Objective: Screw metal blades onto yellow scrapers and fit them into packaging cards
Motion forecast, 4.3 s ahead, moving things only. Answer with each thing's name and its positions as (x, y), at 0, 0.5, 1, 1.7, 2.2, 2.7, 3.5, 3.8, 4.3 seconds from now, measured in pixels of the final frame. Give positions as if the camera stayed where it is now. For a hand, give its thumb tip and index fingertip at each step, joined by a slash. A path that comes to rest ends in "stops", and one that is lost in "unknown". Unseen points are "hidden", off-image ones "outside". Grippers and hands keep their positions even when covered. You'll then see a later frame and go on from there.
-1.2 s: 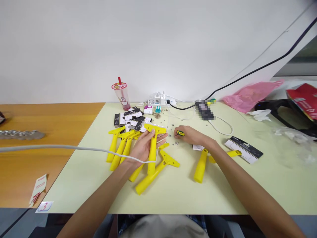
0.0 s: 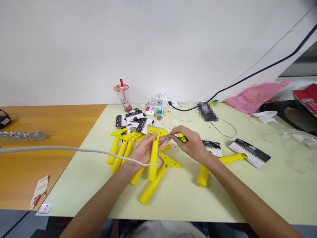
green and yellow screwdriver: (182, 138) (181, 139) (177, 141) (177, 140) (180, 134) (166, 128) (173, 127) (175, 127) (171, 130)
left hand: (159, 131)/(160, 136) (158, 132)/(163, 135) (159, 133)/(163, 134) (162, 135)/(163, 134) (157, 131)/(154, 134) (155, 130)/(152, 133) (165, 135)/(160, 136) stops
right hand: (173, 135)/(171, 137) (170, 138)/(171, 140) (170, 139)/(168, 141) (170, 140)/(167, 139) (167, 133)/(167, 134) (156, 131)/(157, 132) (163, 138)/(168, 133) (164, 138)/(167, 135) (160, 137)/(162, 137)

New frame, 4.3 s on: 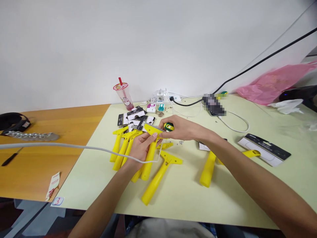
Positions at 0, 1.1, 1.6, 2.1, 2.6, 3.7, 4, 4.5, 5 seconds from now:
green and yellow screwdriver: (169, 127) (181, 130) (177, 138) (178, 128) (165, 130) (171, 123) stops
left hand: (160, 133)/(159, 136) (156, 132)/(154, 133) (156, 133)/(155, 133) (158, 134)/(157, 133) (165, 141)/(165, 139) (161, 136)/(161, 136) (153, 132)/(157, 131) stops
right hand: (157, 135)/(160, 134) (180, 138)/(178, 138) (181, 145)/(179, 146) (175, 134)/(176, 135) (156, 134)/(157, 133) (160, 126)/(162, 129) (163, 134)/(163, 132) stops

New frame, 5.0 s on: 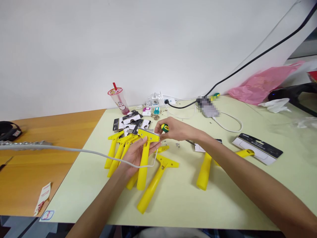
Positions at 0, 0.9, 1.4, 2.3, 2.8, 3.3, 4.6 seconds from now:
yellow scraper with metal blade: (145, 155) (141, 148) (146, 125) (155, 113) (158, 112) (154, 110) (141, 148)
green and yellow screwdriver: (165, 128) (176, 115) (184, 108) (187, 107) (189, 106) (197, 101) (169, 126)
left hand: (148, 136)/(152, 136) (154, 128)/(155, 129) (170, 112)/(169, 117) (161, 117)/(173, 110) (160, 118)/(173, 112) (165, 110)/(162, 104) (148, 134)/(144, 130)
right hand: (159, 138)/(157, 135) (159, 120)/(166, 123) (162, 111)/(173, 113) (165, 104)/(174, 108) (168, 101)/(176, 106) (175, 90)/(181, 101) (158, 133)/(161, 133)

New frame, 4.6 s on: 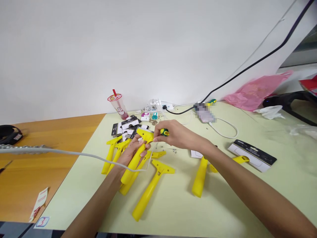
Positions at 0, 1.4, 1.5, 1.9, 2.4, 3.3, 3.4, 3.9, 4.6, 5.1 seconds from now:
right hand: (154, 139)/(157, 140) (154, 139)/(156, 139) (155, 138)/(158, 138) (156, 139)/(157, 138) (155, 142)/(160, 141) (154, 142)/(160, 141) (155, 142)/(159, 141) (157, 140)/(158, 141) (156, 141)/(160, 134) (154, 131)/(157, 127)

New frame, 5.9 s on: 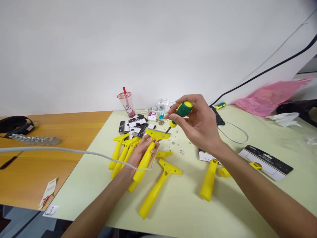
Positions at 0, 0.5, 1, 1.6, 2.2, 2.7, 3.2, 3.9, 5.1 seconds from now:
green and yellow screwdriver: (180, 114) (175, 117) (176, 116) (173, 119) (170, 120) stops
right hand: (170, 115)/(178, 104) (167, 118)/(173, 112) (167, 116)/(173, 108) (163, 124)/(165, 111) (164, 127)/(161, 112) (164, 128)/(160, 112) (164, 129)/(161, 110) (164, 127)/(163, 113) (166, 129)/(161, 112)

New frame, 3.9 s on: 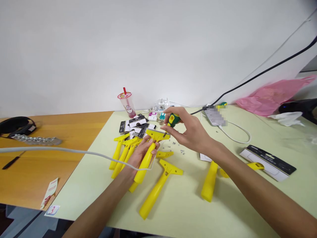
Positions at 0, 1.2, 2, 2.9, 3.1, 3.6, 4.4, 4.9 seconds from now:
yellow scraper with metal blade: (149, 154) (148, 154) (147, 153) (148, 154) (147, 153) (147, 153) (143, 150) (144, 151)
green and yellow screwdriver: (172, 122) (171, 122) (173, 123) (171, 124) (169, 124) (170, 124) (179, 119) (179, 133)
left hand: (153, 140)/(151, 134) (153, 141)/(151, 134) (152, 139)/(149, 134) (152, 140)/(149, 134) (151, 139)/(148, 134) (151, 139)/(147, 136) (147, 136)/(142, 132) (147, 137)/(142, 132)
right hand: (164, 127)/(163, 113) (166, 129)/(161, 112) (167, 127)/(166, 122) (164, 130)/(163, 121) (168, 130)/(160, 120) (165, 132)/(165, 121) (171, 124)/(176, 112) (175, 136)/(176, 129)

